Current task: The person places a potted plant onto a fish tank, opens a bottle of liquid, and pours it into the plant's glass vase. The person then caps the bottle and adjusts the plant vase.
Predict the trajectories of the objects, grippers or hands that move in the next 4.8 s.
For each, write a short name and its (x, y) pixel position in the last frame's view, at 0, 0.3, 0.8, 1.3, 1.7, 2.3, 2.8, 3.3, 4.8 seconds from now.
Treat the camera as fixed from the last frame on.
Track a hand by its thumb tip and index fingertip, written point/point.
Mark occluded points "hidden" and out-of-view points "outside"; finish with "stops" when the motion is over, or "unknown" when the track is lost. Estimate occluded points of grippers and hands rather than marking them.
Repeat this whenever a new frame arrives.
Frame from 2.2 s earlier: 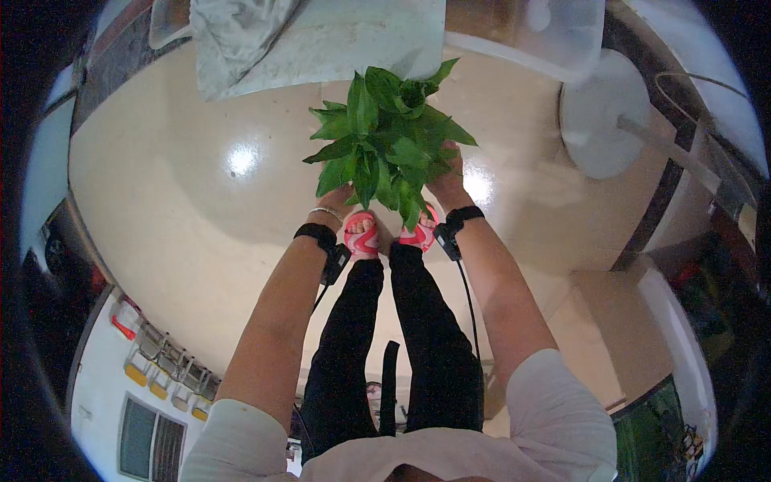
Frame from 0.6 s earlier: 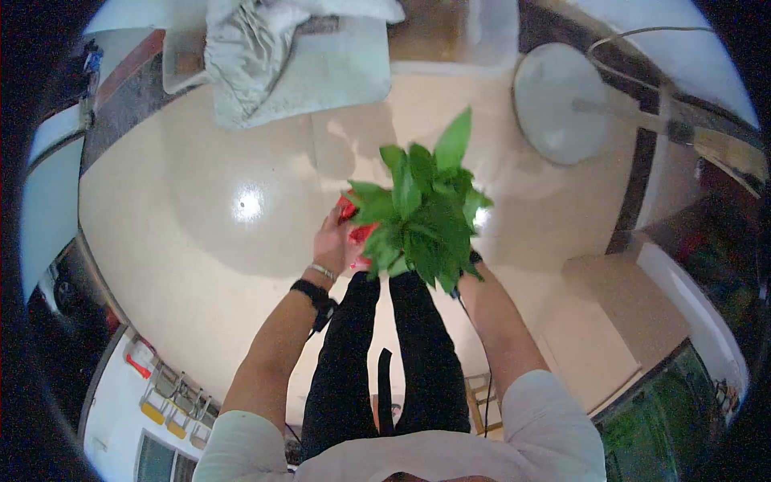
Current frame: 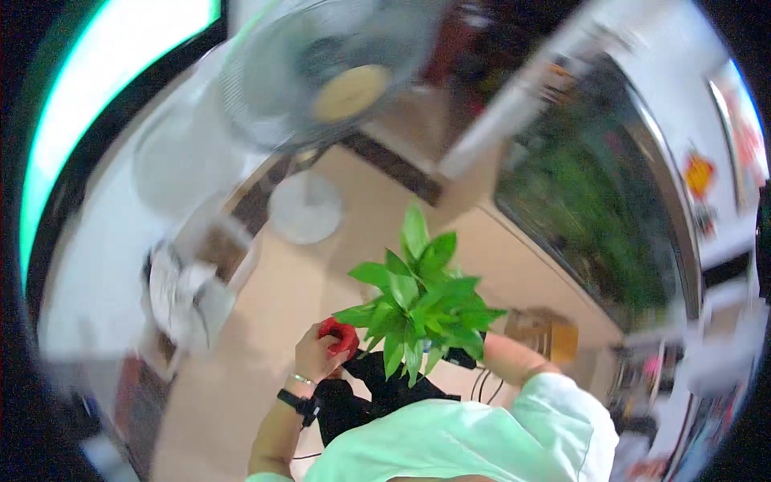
green leafy plant in glass vase: (419, 301) (618, 245) (706, 191) (691, 162) (689, 166) (690, 170) (702, 191) (706, 202) (686, 165)
red pouch-shaped vase: (339, 339) (451, 278) (671, 137) (653, 103) (663, 129) (666, 137) (666, 137) (683, 159) (683, 159)
clear bottle of blue liquid: hidden (632, 318) (710, 232) (696, 192) (693, 189) (682, 177) (689, 185) (702, 192) (696, 171)
left hand: (344, 349)/(337, 337) (474, 288)/(468, 270) (693, 121)/(681, 118) (675, 100)/(665, 92) (684, 126)/(675, 118) (685, 131)/(675, 125) (684, 132)/(679, 112) (709, 202)/(705, 182) (702, 178)/(698, 160)
right hand: (421, 318)/(408, 301) (643, 284)/(620, 251) (712, 196)/(712, 189) (693, 158)/(694, 158) (693, 159)/(692, 157) (689, 154)/(687, 148) (701, 164)/(703, 154) (725, 171)/(719, 163) (682, 169)/(686, 152)

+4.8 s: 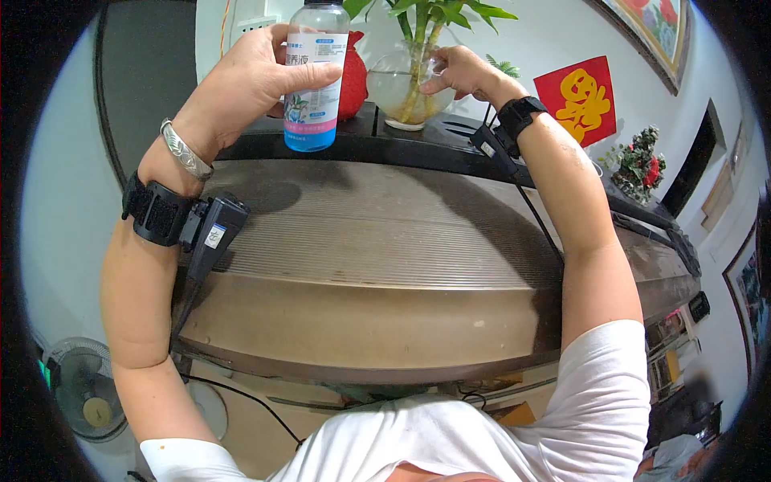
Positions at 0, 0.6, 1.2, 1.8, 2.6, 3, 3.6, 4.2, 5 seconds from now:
green leafy plant in glass vase: (412, 75) (416, 80) (424, 81) (424, 81) (424, 81) (424, 81) (417, 77) (451, 19) (541, 104)
clear bottle of blue liquid: (314, 78) (314, 81) (330, 131) (332, 142) (322, 149) (324, 148) (328, 147) (326, 147) (330, 143)
black bottle cap: hidden hidden (337, 48) (343, 60) (322, 68) (324, 70) (332, 67) stops
left hand: (331, 68)/(322, 51) (333, 68)/(324, 52) (343, 137)/(337, 92) (344, 166)/(346, 106) (327, 147)/(327, 97) (318, 140)/(319, 104) (335, 140)/(335, 107) (324, 137)/(324, 108) (327, 139)/(335, 100)
right hand: (421, 89)/(428, 55) (427, 71)/(447, 50) (524, 75)/(531, 78) (486, 129)/(487, 135) (534, 124)/(528, 117) (505, 35)/(506, 43) (397, 49)/(421, 54) outside (533, 77)/(544, 86)

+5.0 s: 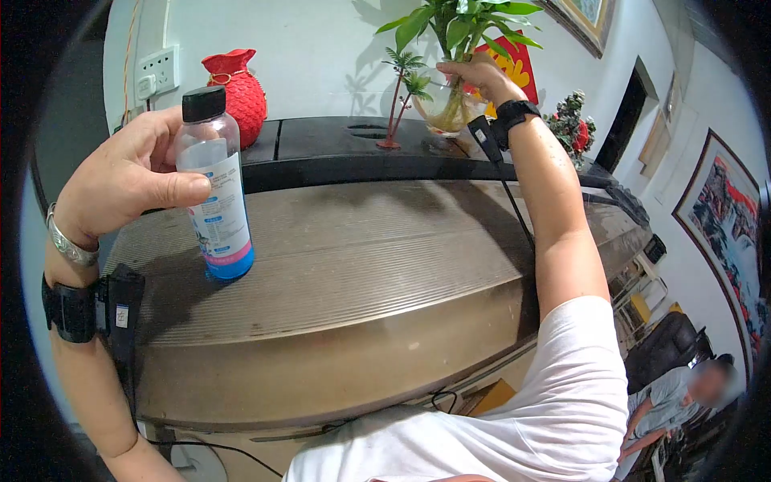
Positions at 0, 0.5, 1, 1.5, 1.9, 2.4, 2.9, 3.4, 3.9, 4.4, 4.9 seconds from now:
green leafy plant in glass vase: (451, 90) (449, 96) (450, 100) (451, 100) (452, 100) (453, 99) (451, 100) (454, 63) stops
red pouch-shaped vase: (240, 99) (240, 99) (240, 99) (240, 99) (240, 99) (240, 99) (240, 99) (240, 99) (225, 77) (305, 85) (315, 93)
clear bottle of blue liquid: (216, 189) (217, 189) (216, 189) (215, 189) (215, 194) (211, 196) (211, 195) (204, 202) stops
black bottle cap: (204, 104) (201, 105) (196, 106) (193, 105) (192, 109) (180, 114) (182, 112) (188, 112) (199, 109) stops
left hand: (207, 190)/(216, 138) (211, 186)/(216, 136) (211, 188)/(203, 135) (209, 185)/(200, 133) (206, 184)/(197, 132) (205, 197)/(186, 143) (206, 191)/(192, 135) (211, 203)/(212, 146) (207, 204)/(222, 145) (212, 199)/(209, 150) (210, 199)/(204, 151)
right hand: (441, 63)/(454, 70) (456, 91)/(459, 84) (472, 86)/(471, 74) (469, 84)/(470, 71) (476, 85)/(480, 79) (477, 90)/(479, 74) (480, 84)/(484, 78) (272, 58)/(283, 42) (225, 65)/(233, 53) (313, 28)/(311, 27) (328, 42)/(327, 40)

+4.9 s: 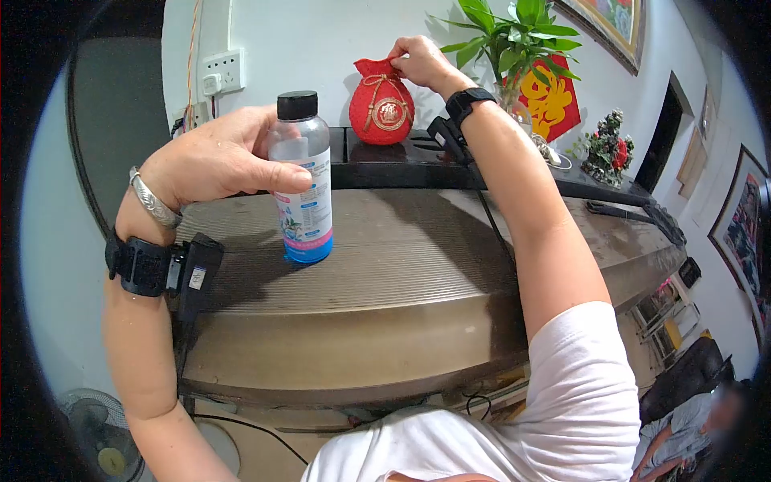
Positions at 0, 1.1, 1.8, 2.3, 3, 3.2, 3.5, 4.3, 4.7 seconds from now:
red pouch-shaped vase: (381, 105) (400, 113) stops
clear bottle of blue liquid: (302, 183) (290, 144) (430, 169) (326, 121) (199, 150) (252, 152) (403, 122) (411, 145) (454, 147)
black bottle cap: (298, 105) (275, 57) (420, 89) (305, 67) (172, 74) (217, 54) (407, 14) (404, 67) hidden
coiled white cable: (552, 157) (552, 157) (560, 159) (577, 118) (293, 125) (318, 133) stops
left hand: (313, 180)/(297, 143) (271, 122)/(275, 72) (451, 153)/(401, 110) (331, 68)/(290, 44) (187, 121)/(145, 91) (247, 121)/(208, 86) (439, 95)/(361, 33) (428, 116)/(379, 91) (463, 111)/(443, 101)
right hand: (392, 58)/(391, 57) (608, 83)/(607, 87) (558, 160)/(542, 146) (608, 120)/(589, 96) (307, 132)/(283, 109) (402, 124)/(378, 93) (599, 99)/(599, 95) (600, 123)/(614, 125) (603, 128)/(620, 121)

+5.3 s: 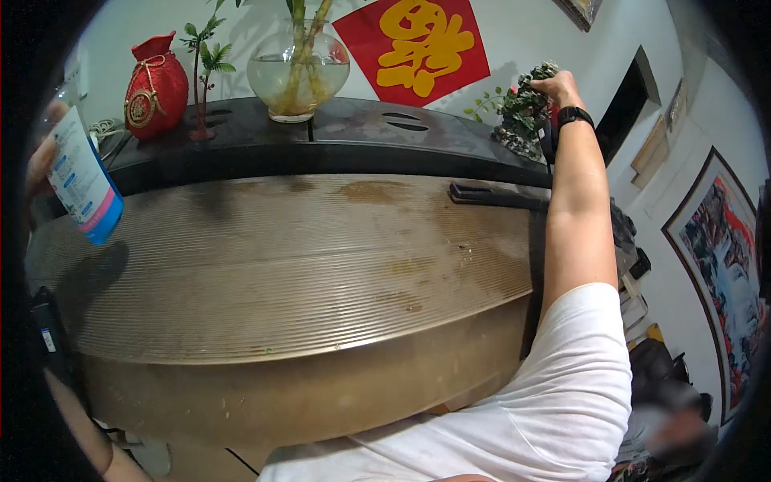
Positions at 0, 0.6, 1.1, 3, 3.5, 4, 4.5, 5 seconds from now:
clear bottle of blue liquid: (79, 169) (82, 177) (118, 77) hidden hidden hidden (533, 207) (538, 213)
yellow wooden stool: (430, 445) (430, 445) (430, 445) (430, 445) (410, 430) (359, 451) (340, 465) (340, 465)
left hand: (53, 145)/(67, 145) (54, 145)/(76, 115) (119, 12)/(132, 19) unknown
right hand: (530, 80)/(548, 85) outside outside unknown

